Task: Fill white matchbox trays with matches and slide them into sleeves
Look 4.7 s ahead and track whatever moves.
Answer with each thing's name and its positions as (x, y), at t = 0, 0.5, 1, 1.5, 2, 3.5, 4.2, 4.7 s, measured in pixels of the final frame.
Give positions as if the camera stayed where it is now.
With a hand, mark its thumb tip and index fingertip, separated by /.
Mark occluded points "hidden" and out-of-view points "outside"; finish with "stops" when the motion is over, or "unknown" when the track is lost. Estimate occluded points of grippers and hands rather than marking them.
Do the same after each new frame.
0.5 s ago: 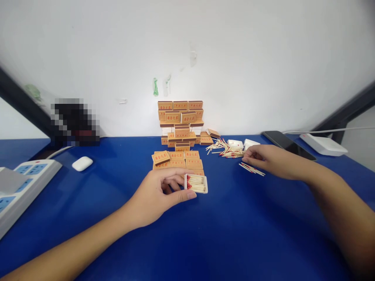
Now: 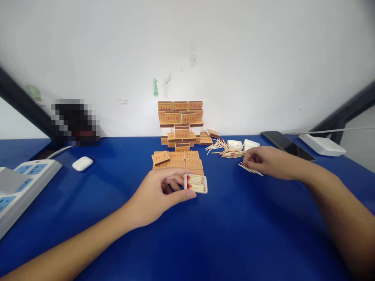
red-tipped match: (248, 165) (251, 157) (256, 157) (255, 170) (231, 162) (225, 165) stops
red-tipped match: (257, 172) (257, 172) (257, 172) hidden hidden (231, 167) (228, 173) (228, 173)
red-tipped match: (253, 173) (253, 173) (253, 173) (253, 173) (253, 173) (253, 173) (247, 171) (241, 160)
right hand: (241, 165)/(248, 169) (246, 157)/(248, 157) (257, 153)/(259, 154) (260, 173)/(260, 174) (232, 163)/(236, 166) (232, 166)/(239, 170) (237, 169)/(244, 173) (233, 161)/(231, 157)

